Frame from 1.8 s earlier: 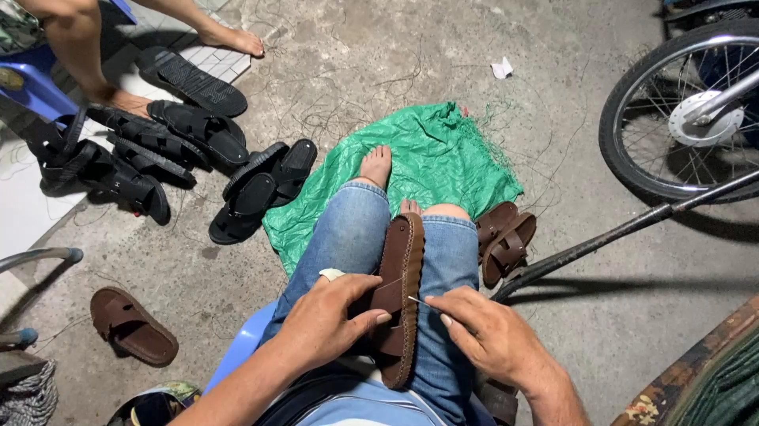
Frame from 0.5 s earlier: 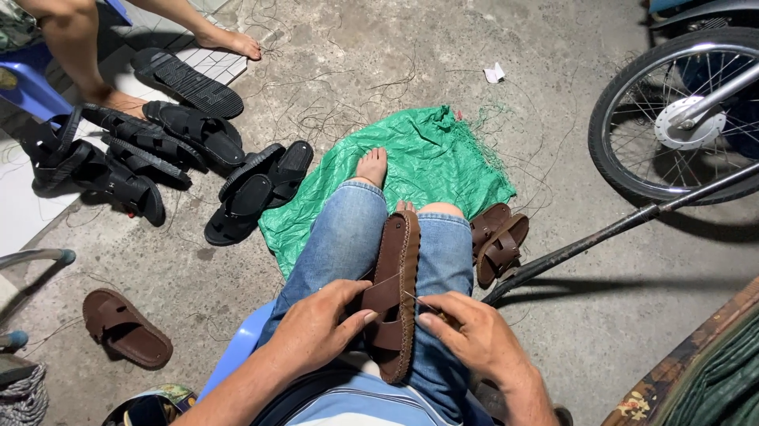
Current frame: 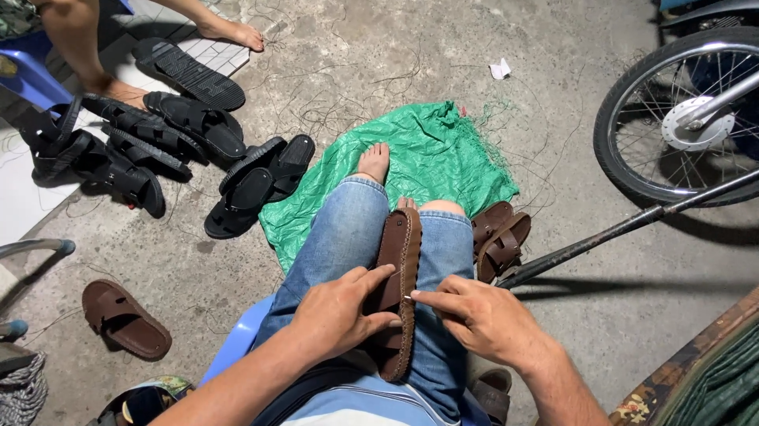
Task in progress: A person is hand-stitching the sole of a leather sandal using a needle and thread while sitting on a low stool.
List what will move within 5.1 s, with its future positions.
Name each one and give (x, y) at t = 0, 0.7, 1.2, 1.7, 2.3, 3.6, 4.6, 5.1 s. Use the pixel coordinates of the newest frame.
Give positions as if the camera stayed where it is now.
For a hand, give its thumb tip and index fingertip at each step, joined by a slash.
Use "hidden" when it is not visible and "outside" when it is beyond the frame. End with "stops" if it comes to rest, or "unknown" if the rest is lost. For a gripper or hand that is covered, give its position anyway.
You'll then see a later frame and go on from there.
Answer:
wooden-handled stitching awl: (429, 303) (423, 303) hidden hidden (450, 307) hidden (457, 238) (460, 241)
left hand: (400, 321)/(392, 265) (401, 314)/(397, 265) (394, 311)/(394, 262) (386, 316)/(387, 268) (354, 376)/(355, 371) (368, 355)/(370, 355) (390, 324)/(373, 311) (396, 314)/(379, 311)
right hand: (448, 323)/(413, 296) (435, 318)/(411, 294) (427, 309)/(405, 291) (410, 316)/(401, 300) (426, 331)/(426, 308) (425, 329)/(420, 300) (428, 290)/(419, 303) (421, 298)/(418, 297)

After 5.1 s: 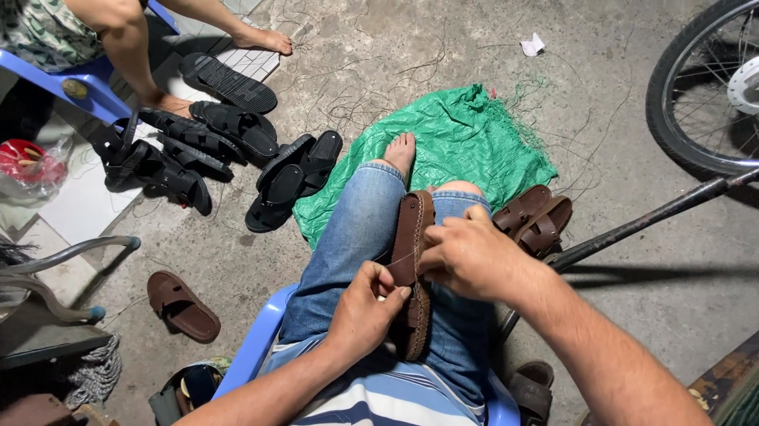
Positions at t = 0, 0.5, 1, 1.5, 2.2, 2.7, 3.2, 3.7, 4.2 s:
wooden-handled stitching awl: (470, 218) (469, 256) (469, 298) (457, 287) (469, 294) (473, 296) (471, 290) (457, 287) (452, 283)
left hand: (406, 291)/(389, 288) (403, 287)/(402, 258) (398, 283)/(399, 263) (400, 291)/(392, 266) stops
right hand: (431, 276)/(428, 275) (446, 284)/(428, 269) (439, 312)/(438, 264) (434, 279)/(430, 276) (441, 283)/(439, 285) (442, 294)/(441, 275) (446, 286)/(444, 267) (434, 282)/(434, 281) (431, 286)/(426, 297)

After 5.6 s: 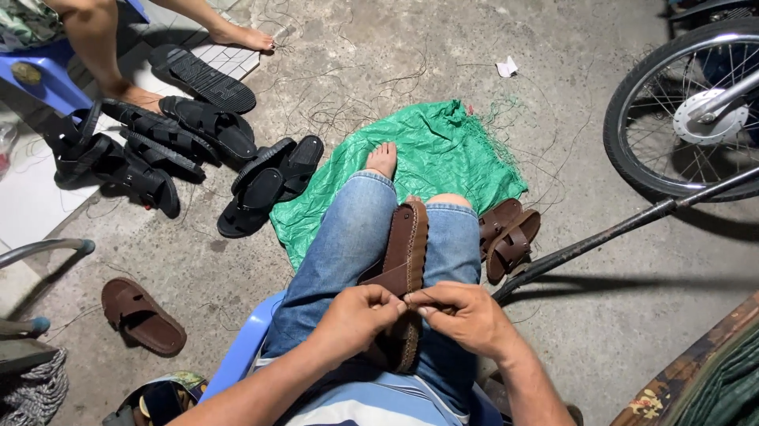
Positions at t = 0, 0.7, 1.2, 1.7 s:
brown leather sandal: (401, 282) (398, 286) (414, 290) (400, 288)
wooden-handled stitching awl: (439, 309) (439, 295) (438, 286) (453, 298)
left hand: (403, 305)/(396, 317) (368, 326)/(371, 319) (393, 378)/(403, 385) (377, 311)/(371, 317)
right hand: (423, 311)/(409, 301) (625, 270)/(638, 241) (427, 283)/(429, 280) (430, 294)/(429, 288)

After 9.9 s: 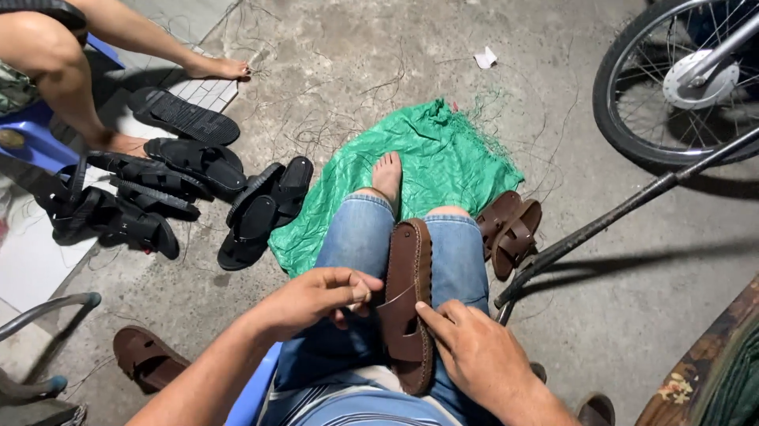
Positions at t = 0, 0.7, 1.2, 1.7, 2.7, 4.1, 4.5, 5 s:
wooden-handled stitching awl: hidden hidden hidden hidden (475, 325) (459, 311) (460, 313) (463, 327)
left hand: (368, 292)/(380, 290) (391, 283)/(393, 260) (359, 307)/(355, 311) (393, 300)/(398, 284) (431, 315)/(430, 305) (317, 256)/(329, 268) (368, 303)/(389, 274) (369, 268)/(386, 255)
right hand: (435, 336)/(418, 303) (428, 336)/(420, 301) (432, 336)/(422, 306) (433, 332)/(421, 306) (451, 326)/(448, 289) (437, 306)/(434, 301) (436, 310)/(433, 306) (437, 325)/(430, 316)

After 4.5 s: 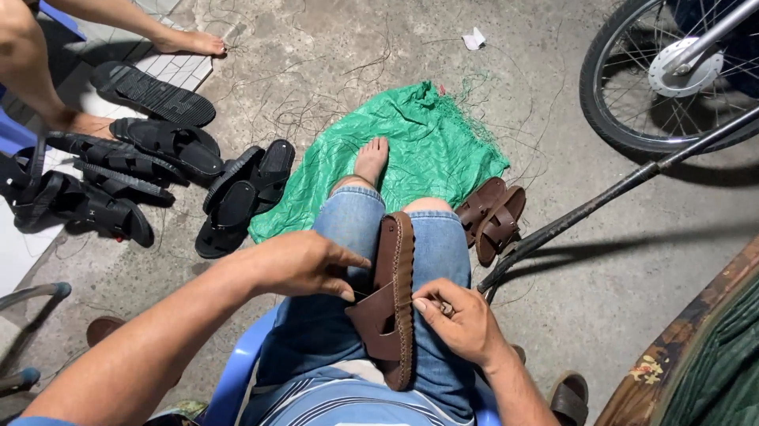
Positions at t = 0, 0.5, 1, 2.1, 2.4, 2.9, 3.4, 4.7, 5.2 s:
brown leather sandal: (389, 301) (389, 301) (394, 300) (386, 283) (384, 281) (388, 280) (395, 295) (392, 291) (394, 297)
wooden-handled stitching awl: (442, 306) (445, 321) (434, 307) (411, 299) (403, 300) (388, 306) hidden hidden (458, 308)
left hand: (349, 298)/(371, 267) (350, 261)/(368, 248) (383, 315)/(375, 275) (395, 356)/(406, 312) (391, 355)/(399, 311) (393, 366)/(400, 312) (321, 327)/(324, 327) (385, 293)/(413, 272) (402, 300)/(397, 297)
right hand: (419, 304)/(415, 300) (419, 320)/(413, 310) (447, 324)/(420, 303) (445, 318)/(413, 300) (428, 314)/(403, 299) (409, 313)/(399, 305) (446, 331)/(416, 298) (482, 328)/(446, 282) (432, 301)/(430, 318)

